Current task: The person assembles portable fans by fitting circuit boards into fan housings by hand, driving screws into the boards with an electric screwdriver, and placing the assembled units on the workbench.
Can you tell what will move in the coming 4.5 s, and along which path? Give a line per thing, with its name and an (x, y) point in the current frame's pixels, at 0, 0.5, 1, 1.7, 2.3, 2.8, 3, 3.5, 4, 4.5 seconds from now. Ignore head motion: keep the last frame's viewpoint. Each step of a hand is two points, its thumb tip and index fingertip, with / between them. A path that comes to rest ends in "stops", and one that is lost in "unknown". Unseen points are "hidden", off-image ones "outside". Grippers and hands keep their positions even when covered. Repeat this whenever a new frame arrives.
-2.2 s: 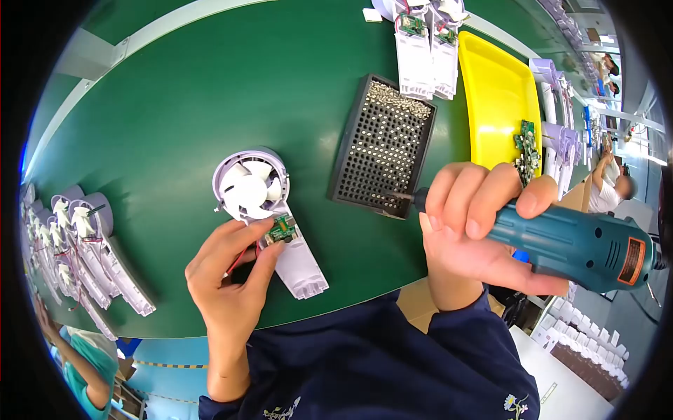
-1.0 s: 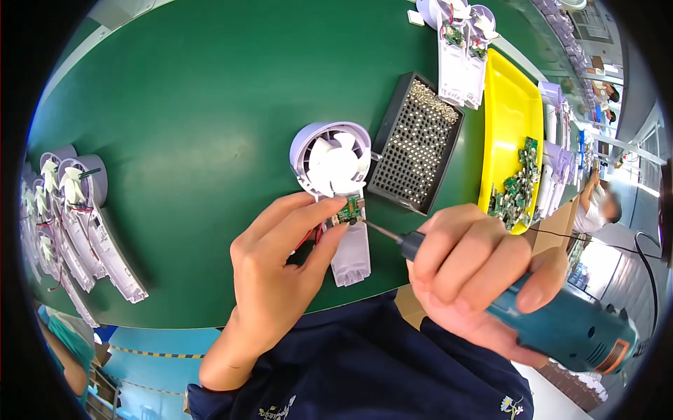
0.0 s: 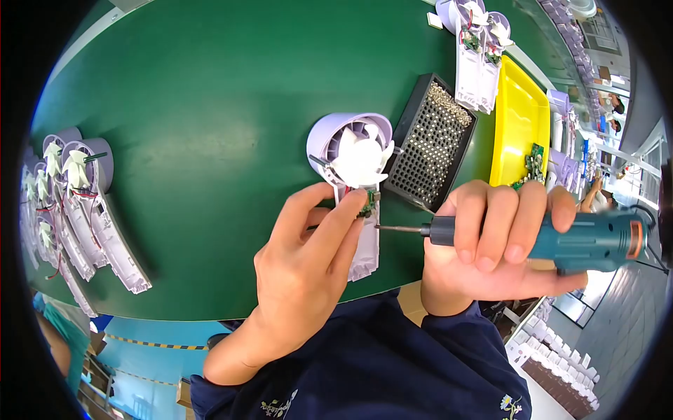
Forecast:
teal electric screwdriver: (563, 239) (565, 249) (562, 263) (567, 283) (482, 145) (419, 143) (416, 138) (395, 140) (379, 140) (360, 139)
lilac portable fan housing: (356, 186) (352, 181) (352, 181) (352, 181) (353, 185) (351, 185) (350, 183) (345, 183) (342, 183) (343, 199)
small green circuit board: (367, 205) (362, 197) (362, 197) (362, 197) (359, 201) (353, 201) (351, 197) (348, 194) (345, 191) (340, 195)
left hand: (355, 223)/(359, 196) (351, 270)/(366, 249) (349, 279)/(358, 264) (351, 285)/(361, 268) (340, 226)/(350, 183) (327, 209)/(332, 188) (326, 203)/(327, 188) (316, 196)/(328, 183) (319, 193)/(321, 178) (323, 191)/(328, 179)
right hand: (586, 290)/(568, 216) (591, 285)/(577, 233) (593, 297)/(572, 250) (584, 320)/(560, 274) (411, 206)/(420, 166) (368, 199)/(399, 165) (364, 199)/(400, 163) (357, 200)/(395, 161) (355, 204)/(397, 165) (353, 203)/(393, 160)

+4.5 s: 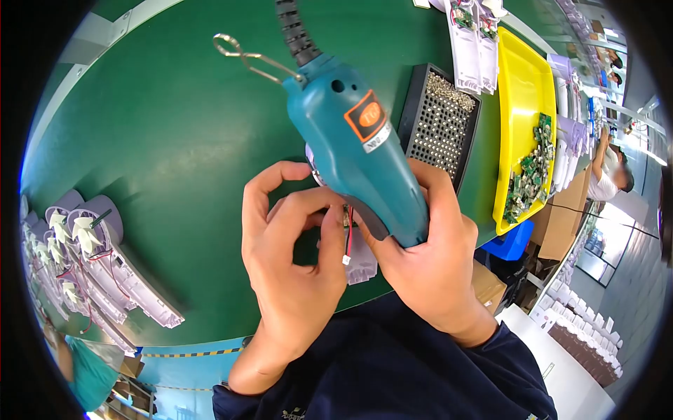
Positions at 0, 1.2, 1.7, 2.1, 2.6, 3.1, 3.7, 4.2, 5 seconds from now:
teal electric screwdriver: (360, 150) (405, 158) (401, 160) (405, 158) (562, 321) (514, 319) (553, 300) (416, 186) (429, 185)
lilac portable fan housing: (352, 215) (352, 196) (350, 194) (352, 195) (357, 192) (357, 189) (357, 197) (347, 219) (363, 222)
small green circuit board: (348, 214) (359, 210) (357, 210) (357, 210) (363, 206) (361, 206) (360, 211) (358, 234) (371, 238)
left hand: (331, 209)/(334, 198) (346, 226)/(346, 196) (348, 227)/(344, 195) (350, 226)/(346, 194) (354, 222)/(347, 192) (343, 223)/(342, 196) (355, 226)/(348, 196) (357, 252)/(347, 225) (364, 253)/(360, 229)
right hand: (362, 216)/(397, 168) (370, 219)/(392, 185) (367, 219)/(386, 191) (374, 221)/(394, 190) (554, 386)/(577, 326) (518, 404)/(542, 334) (557, 344)/(553, 260) (385, 248)/(381, 210) (398, 252)/(393, 232)

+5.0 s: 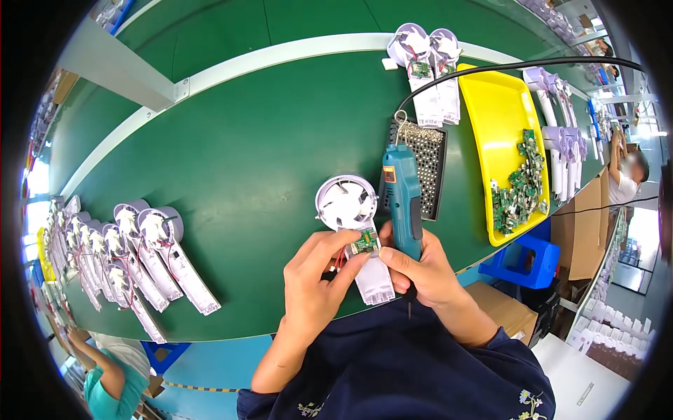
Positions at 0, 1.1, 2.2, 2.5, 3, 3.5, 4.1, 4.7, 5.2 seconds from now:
teal electric screwdriver: (402, 199) (497, 168) (437, 240) (428, 306) (433, 312) (426, 279) (412, 244) (428, 236) (421, 217)
lilac portable fan housing: (359, 233) (375, 64) (388, 64) stops
small green circuit board: (364, 243) (378, 60) (388, 61) stops
lilac portable fan housing: (175, 256) (175, 256) (175, 256) (175, 256) (175, 256) (175, 256) (175, 256) (175, 256) (235, 253)
small green circuit board: hidden hidden (350, 288) (341, 292) (347, 295) (350, 288) (351, 310) (364, 281) (367, 263)
left hand: (360, 256)/(353, 235) (370, 62)/(365, 49) (353, 298)/(344, 262) (353, 308)/(334, 266) (358, 307)/(340, 272) (359, 303)/(341, 269) (347, 323)/(326, 290) (337, 319)/(282, 272) (279, 295)/(251, 281)
right hand: (382, 249)/(380, 239) (498, 199)/(508, 182) (365, 291)/(376, 250) (360, 303)/(364, 273) (356, 308)/(365, 277) (369, 282)/(371, 263) (361, 302)/(359, 265) (360, 297)/(372, 251) (374, 279)/(378, 237)

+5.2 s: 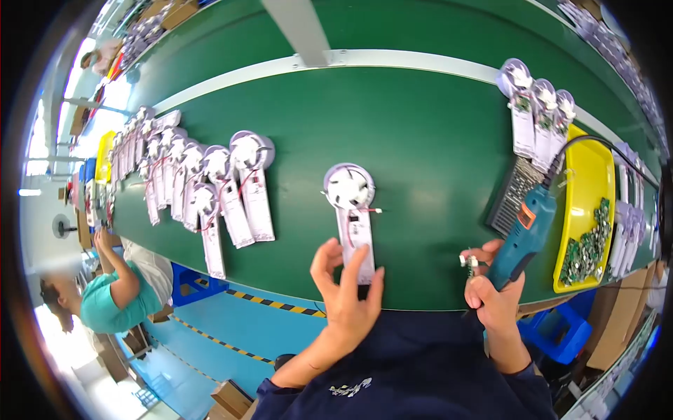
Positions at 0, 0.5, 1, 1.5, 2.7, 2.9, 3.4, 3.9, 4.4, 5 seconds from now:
teal electric screwdriver: (523, 237) (493, 195) (480, 217) (431, 242) (452, 205) (447, 205) (450, 200) (453, 199) stops
lilac portable fan housing: (353, 218) (416, 242) (415, 241) (408, 249) (413, 236) (410, 235) (409, 235) (411, 232) stops
small green circuit board: (469, 264) (448, 234) (446, 242) hidden (415, 246) stops
left hand: (376, 270)/(363, 247) (407, 265)/(429, 225) (400, 240)/(397, 233) (394, 243)/(395, 233) (404, 257)/(405, 237) (404, 261)/(400, 240) (408, 261)/(401, 240) (401, 244)/(396, 232) (399, 246)/(397, 237) (399, 246)/(398, 237)
right hand: (471, 279)/(484, 245) (461, 249)/(459, 217) (457, 257)/(470, 224) (434, 273)/(440, 235) (421, 246)/(441, 227) (420, 246)/(438, 227) (417, 250)/(435, 222) (418, 248)/(436, 220) (419, 242)/(436, 225) (419, 241)/(440, 220)

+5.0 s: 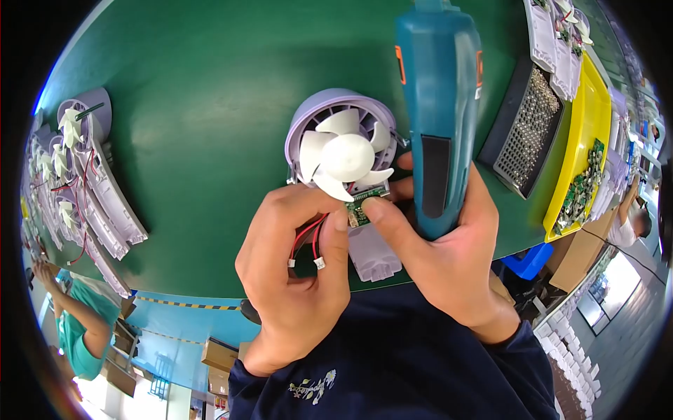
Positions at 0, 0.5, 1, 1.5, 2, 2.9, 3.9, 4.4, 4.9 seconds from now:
teal electric screwdriver: (440, 121) (429, 117) (636, 219) (639, 223) (633, 206) (644, 233) (620, 311) (615, 333) (556, 170)
lilac portable fan housing: (356, 184) (359, 182) (375, 177) (446, 144) (438, 144) (458, 141) (466, 140) (459, 145) (461, 178)
small green circuit board: (365, 207) (368, 199) (388, 193) (459, 161) (451, 161) (468, 156) (472, 156) (464, 159) (465, 193)
left hand: (334, 213)/(329, 203) (357, 219)/(353, 190) (376, 215)/(371, 181) (443, 183)/(447, 151) (434, 184)/(435, 154) (450, 176)/(455, 145) (453, 173)/(465, 143) (445, 176)/(456, 146) (453, 212)/(455, 169)
right hand: (372, 205)/(408, 160) (380, 199)/(411, 154) (629, 276)/(606, 193) (626, 304)/(653, 198) (640, 300)/(658, 170) (615, 318)/(642, 193) (584, 381)/(634, 288) (574, 391)/(618, 291) (501, 207)/(509, 173)

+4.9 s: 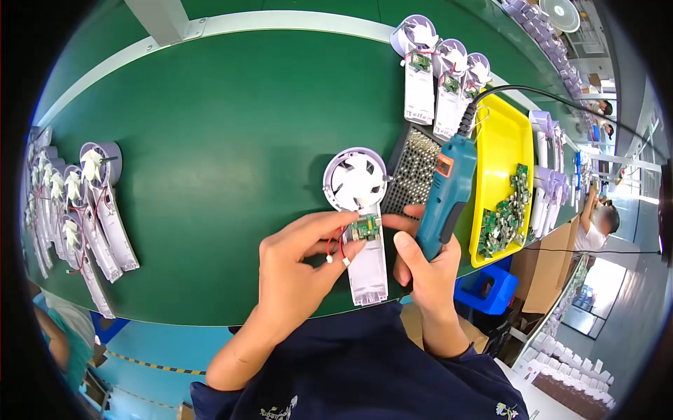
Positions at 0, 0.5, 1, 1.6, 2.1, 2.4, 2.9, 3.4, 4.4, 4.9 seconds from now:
teal electric screwdriver: (447, 196) (433, 208) (407, 197) (544, 158) (548, 163) (572, 196) (536, 212) (469, 240) (426, 254) (424, 251)
lilac portable fan housing: (361, 218) (362, 237) (343, 228) (360, 59) (381, 59) (385, 59) (390, 61) stops
small green circuit board: (363, 228) (367, 249) (350, 240) (365, 53) (387, 54) (390, 53) stops
small green circuit board: hidden hidden hidden hidden (529, 175) (534, 201) (488, 227) (378, 283) (356, 311) (357, 305)
left hand: (357, 243)/(352, 212) (357, 268)/(349, 234) (338, 257)/(325, 224) (360, 61)/(354, 40) (382, 64)/(378, 43) (387, 61)/(382, 42) (389, 110)/(395, 48) (360, 290)/(367, 267) (345, 320)/(313, 312) (341, 311)/(318, 293)
right hand: (400, 234)/(409, 209) (382, 264)/(387, 229) (377, 262)/(375, 238) (527, 177)/(540, 176) (532, 181)/(546, 177) (538, 216)/(542, 196) (492, 244)/(502, 218) (379, 295)/(406, 254) (358, 324)/(369, 276) (354, 320)/(367, 271)

